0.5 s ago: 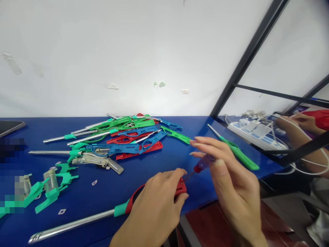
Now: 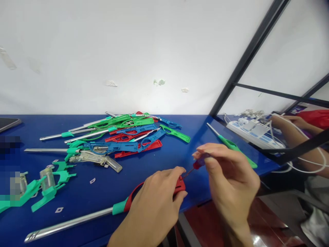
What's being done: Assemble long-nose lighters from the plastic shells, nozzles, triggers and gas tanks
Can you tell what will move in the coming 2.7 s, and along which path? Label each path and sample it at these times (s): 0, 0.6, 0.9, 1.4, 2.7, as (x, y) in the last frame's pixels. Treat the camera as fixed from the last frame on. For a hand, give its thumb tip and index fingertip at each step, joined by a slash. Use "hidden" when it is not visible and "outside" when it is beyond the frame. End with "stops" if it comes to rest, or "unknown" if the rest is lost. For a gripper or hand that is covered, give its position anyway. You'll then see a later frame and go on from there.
small screwdriver with red and purple handle: (196, 165) (194, 171) (195, 166) (192, 167) (216, 161)
left hand: (179, 193)/(185, 173) (180, 190)/(186, 171) (179, 190)/(186, 174) (178, 190)/(185, 180) (179, 192)/(181, 166)
right hand: (203, 157)/(204, 151) (200, 166)/(193, 159) (197, 160)/(193, 151) (193, 162)/(191, 151) (219, 159)/(231, 164)

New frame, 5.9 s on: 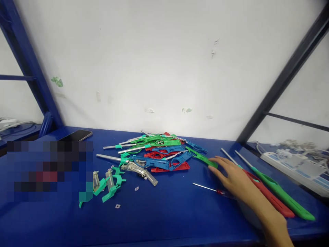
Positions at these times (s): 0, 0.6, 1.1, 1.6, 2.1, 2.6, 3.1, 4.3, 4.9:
green plastic shell half: (202, 158) (208, 163) (177, 204) (173, 204) (169, 204) (168, 203) (166, 205) (168, 205) (169, 207)
metal nozzle with teal collar and wires: (149, 134) (149, 134) (149, 134) (149, 134) (149, 134) (173, 123) (174, 194) (123, 215) (130, 210)
right hand: (211, 167)/(209, 163) (216, 170)/(220, 173) (198, 211)/(210, 214) (184, 147)/(189, 145) (169, 139)/(169, 133) (184, 128)/(185, 127) (198, 200)/(191, 195) (168, 212)/(162, 200) (168, 216)/(162, 196)

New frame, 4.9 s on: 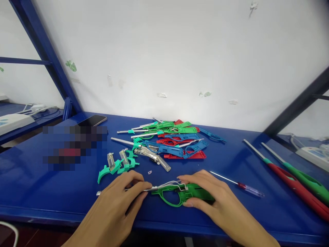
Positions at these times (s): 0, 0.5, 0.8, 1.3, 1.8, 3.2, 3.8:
green plastic shell half: (182, 192) (183, 193) (183, 195) (183, 193) (183, 197) (186, 197) (185, 198)
metal nozzle with teal collar and wires: (144, 190) (136, 191) (135, 190) (134, 192) stops
left hand: (145, 188)/(153, 186) (148, 189)/(157, 191) (147, 188)/(154, 192) (149, 191)/(153, 192) (151, 194)/(153, 194) (143, 200)/(150, 195) (149, 200)/(151, 195)
right hand: (182, 200)/(175, 181) (182, 202)/(175, 187) (182, 202)/(177, 188) (187, 188)/(182, 189) (187, 185)/(186, 191) (192, 199)/(189, 196) (193, 195)/(186, 198)

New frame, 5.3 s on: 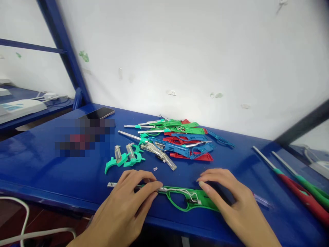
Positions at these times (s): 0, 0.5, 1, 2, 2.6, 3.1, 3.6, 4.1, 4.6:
green plastic shell half: (189, 198) (192, 200) (192, 200) (186, 198) (189, 202) (189, 203) (191, 205) (192, 205) (194, 205)
metal nozzle with teal collar and wires: (141, 187) (142, 189) (142, 189) (142, 189) (142, 189) (126, 187) (131, 188) stops
teal plastic trigger: (124, 158) (124, 158) (124, 158) (138, 161) (177, 195) (179, 197) (181, 210) (182, 210) (181, 204)
left hand: (150, 188)/(162, 187) (117, 170)/(130, 167) (118, 160)/(124, 151) (137, 175)/(143, 177) (173, 189)/(186, 190) (168, 189)/(184, 194) (174, 199)/(186, 209) (174, 199)/(187, 207) (170, 198)/(182, 204)
right hand: (201, 182)/(198, 184) (163, 157)/(165, 153) (169, 154)/(168, 152) (188, 201)/(192, 201) (187, 202)/(192, 204) (189, 202)/(195, 209) (193, 200)/(199, 211) (196, 198)/(201, 207) (195, 200)/(199, 205)

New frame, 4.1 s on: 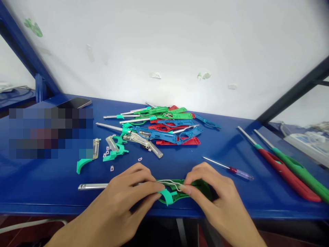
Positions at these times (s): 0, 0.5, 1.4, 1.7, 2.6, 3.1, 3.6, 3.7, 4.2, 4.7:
green plastic shell half: (177, 190) (179, 189) (179, 199) (178, 200) (177, 208) (175, 204) (177, 202) (177, 202) (178, 198) (179, 198)
left hand: (158, 187)/(171, 193) (154, 187)/(166, 192) (154, 185)/(161, 196) (155, 185)/(161, 195) (157, 189)/(162, 201) (154, 189)/(167, 195) (146, 191)/(167, 195) (146, 192)/(167, 195) (142, 189)/(167, 192) (151, 191)/(165, 198)
right hand: (182, 182)/(186, 191) (180, 185)/(184, 189) (180, 186)/(187, 191) (180, 188)/(184, 195) (187, 197)/(179, 208) (182, 209)/(177, 201) (191, 206)/(177, 206) (192, 207)/(178, 208) (194, 211)/(178, 201) (194, 208)/(176, 199)

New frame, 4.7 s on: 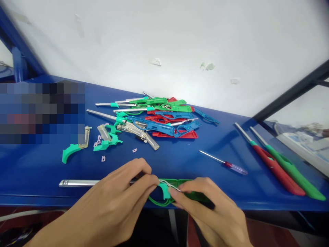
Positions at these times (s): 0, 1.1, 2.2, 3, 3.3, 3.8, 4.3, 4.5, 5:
teal plastic trigger: (164, 191) (167, 192) (168, 196) (169, 195) (169, 194) (169, 193) (168, 194) (169, 195) (169, 197)
left hand: (144, 184)/(159, 192) (149, 180)/(156, 190) (136, 185)/(166, 190) (162, 194)/(167, 200) (158, 192)/(169, 194) (160, 190)/(171, 193) (143, 182)/(172, 185) (143, 183)/(170, 183) (142, 184)/(171, 189)
right hand: (189, 202)/(171, 193) (190, 192)/(176, 194) (188, 193)/(178, 198) (184, 196)/(179, 200) (184, 196)/(179, 199) (182, 195)/(177, 198) (185, 193)/(178, 198) (190, 194)/(180, 199) (188, 196)/(180, 202)

